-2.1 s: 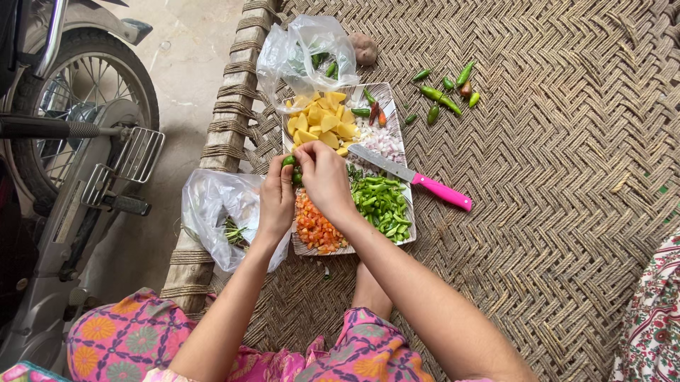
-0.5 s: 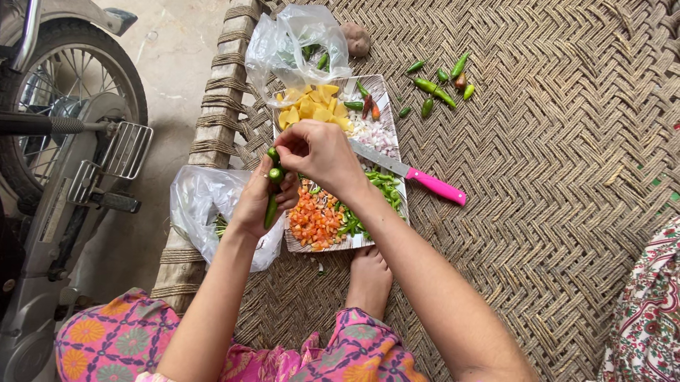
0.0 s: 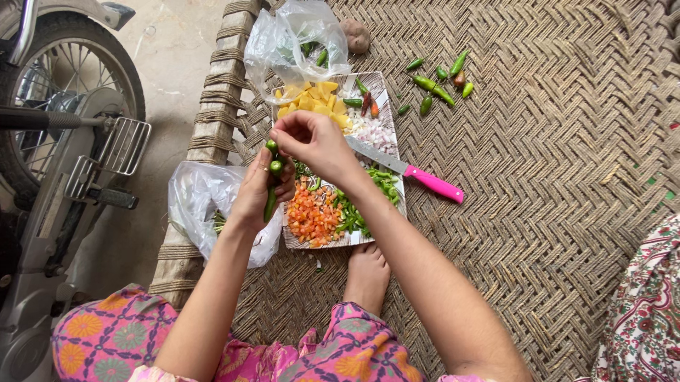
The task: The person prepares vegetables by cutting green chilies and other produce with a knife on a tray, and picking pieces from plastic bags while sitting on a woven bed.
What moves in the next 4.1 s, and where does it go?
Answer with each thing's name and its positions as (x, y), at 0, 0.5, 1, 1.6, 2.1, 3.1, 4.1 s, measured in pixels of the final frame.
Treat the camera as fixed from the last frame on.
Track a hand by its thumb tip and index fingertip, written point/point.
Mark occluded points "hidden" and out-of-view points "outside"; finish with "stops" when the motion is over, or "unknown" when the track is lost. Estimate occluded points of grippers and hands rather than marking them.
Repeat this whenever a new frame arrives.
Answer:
bunch of green chilies: (274, 173) (311, 180) (290, 193) (280, 163) (280, 179) (286, 167) (302, 161)
left hand: (264, 150)/(281, 160) (302, 169)/(318, 176) (280, 164)/(299, 152) (273, 157)/(281, 149) (277, 156)/(282, 177) (275, 167)/(295, 161) (292, 166)/(295, 148)
right hand: (272, 139)/(275, 137) (210, 223)/(214, 216) (287, 150)/(286, 151) (290, 172)/(288, 159) (271, 165)/(276, 158) (284, 183)/(285, 166) (302, 170)/(305, 148)

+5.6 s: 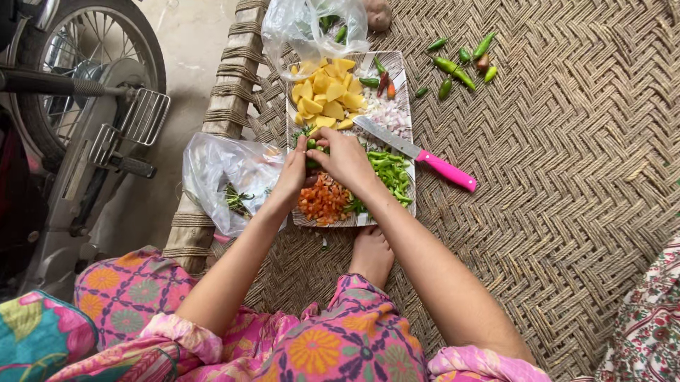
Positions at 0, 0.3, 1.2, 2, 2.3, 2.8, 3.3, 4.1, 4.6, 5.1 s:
bunch of green chilies: (313, 152) (379, 57) (381, 62) stops
clear plastic bag of chilies: (314, 27) (314, 27) (314, 27) (314, 27) (314, 27) (314, 27) (314, 27) (314, 27) (319, 11) (328, 25)
green chili: hidden hidden hidden hidden hidden hidden hidden (321, 11) (327, 9) (311, 108)
left hand: (300, 136)/(324, 148) (293, 132)/(322, 131) (306, 131)/(337, 139) (310, 128)/(337, 137) (311, 129)/(338, 139) (315, 131)/(343, 138) (311, 136)/(339, 144) (285, 51)/(309, 53) (305, 87)/(331, 90) (300, 107)/(314, 98)
right hand: (312, 154)/(317, 139) (378, 55)/(381, 50) (391, 64)/(392, 58) (405, 40)/(403, 37) (397, 33)/(396, 36) (383, 55)/(381, 52) (365, 65)/(372, 57) (331, 33)/(329, 14) (337, 57)/(337, 45) (317, 103)/(318, 84)

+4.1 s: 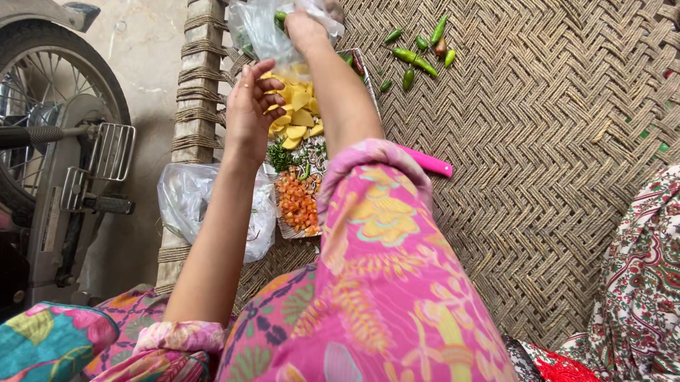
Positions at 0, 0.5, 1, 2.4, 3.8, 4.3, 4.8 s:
clear plastic bag of chilies: (271, 30) (275, 24) (283, 37) (283, 37) (283, 37) (283, 37) (290, 36)
green chili: (280, 19) (285, 17) (281, 123) (263, 167) (251, 160) (262, 164) (367, 70)
left hand: (245, 68)/(271, 66) (271, 102)/(300, 101) (270, 123)/(284, 111) (189, 136)/(189, 130) (245, 133)/(263, 135) (231, 129)/(271, 131) (338, 70)/(319, 45)
right hand: (295, 40)/(290, 21) (303, 64)/(301, 52) (286, 118)/(283, 98) (243, 153)/(234, 161) (249, 143)/(242, 132) (263, 169)/(258, 154) (374, 71)/(377, 62)

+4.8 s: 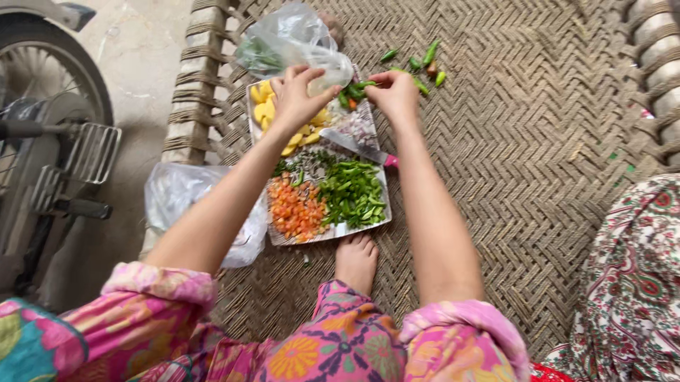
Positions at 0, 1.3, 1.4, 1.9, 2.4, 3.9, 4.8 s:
clear plastic bag of chilies: (293, 51) (268, 54) (266, 54) (259, 52) (263, 39) (283, 36) (283, 36)
clear plastic bag of stems and scraps: (204, 214) (204, 214) (204, 214) (204, 214) (204, 214) (208, 194) (202, 196)
small green chili: (389, 56) (389, 56) (389, 56) (389, 56) (391, 43) (312, 141) (309, 133)
left hand: (335, 84)/(318, 61) (246, 118)/(206, 76) (240, 113)/(200, 78) (222, 106)/(203, 82) (222, 94)/(193, 63) (302, 149)/(303, 130) (305, 149)/(308, 131)
right hand: (367, 88)/(370, 80) (386, 54)/(386, 59) (409, 61)/(406, 65) (424, 79)/(427, 75) (412, 36)/(412, 36) (238, 173)/(236, 164) (245, 166)/(234, 157)

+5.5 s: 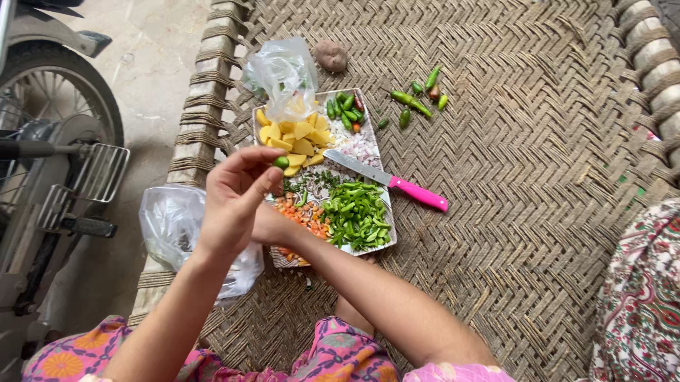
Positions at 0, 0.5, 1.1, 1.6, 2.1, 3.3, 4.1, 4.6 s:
small green chili: (282, 162) (252, 146) (333, 98) hidden hidden hidden hidden hidden
small dark green chili: (382, 123) (382, 123) (382, 123) (382, 123) (373, 117) (280, 160) (317, 196) (263, 143)
left hand: (276, 173)/(278, 153) (247, 153)/(246, 137) (281, 176)/(279, 154) (281, 176)/(281, 155) (287, 178)/(287, 159) (274, 171)/(278, 157) (303, 206)/(312, 185) (260, 155)/(261, 140)
right hand: (223, 219)/(217, 203) (267, 161)/(267, 143) (331, 113)/(337, 107) (409, 88)/(408, 89) (382, 113)/(369, 110) (281, 155)/(279, 156) (211, 241)/(200, 241) (262, 144)/(257, 147)

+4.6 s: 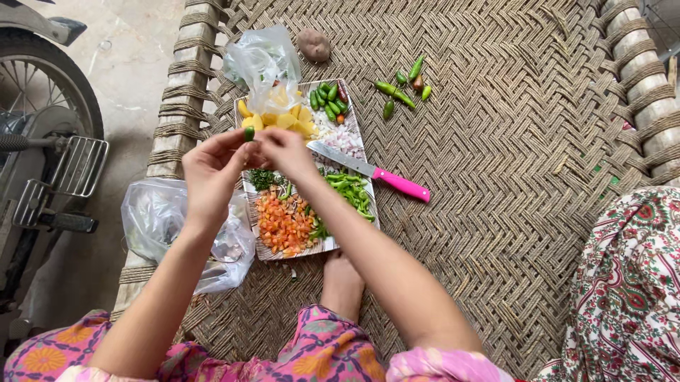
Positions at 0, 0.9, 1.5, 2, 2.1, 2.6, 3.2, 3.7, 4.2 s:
short green chili: (401, 77) (401, 77) (401, 77) (393, 66) (387, 51) (331, 129) (259, 135) (197, 141) (251, 128)
left hand: (249, 147)/(249, 131) (279, 168)/(280, 156) (292, 166)/(294, 152) (295, 165)/(297, 153) (298, 156)/(300, 146) (326, 143)/(320, 122) (271, 158)/(267, 145) (198, 149)/(194, 134) (249, 137)/(252, 126)
right hand: (251, 135)/(247, 139) (313, 94)/(314, 89) (419, 91)/(418, 88) (406, 75)/(409, 71) (391, 64)/(398, 56) (338, 127)/(337, 118) (272, 145)/(271, 141) (239, 176)/(238, 173) (208, 250)/(194, 237)

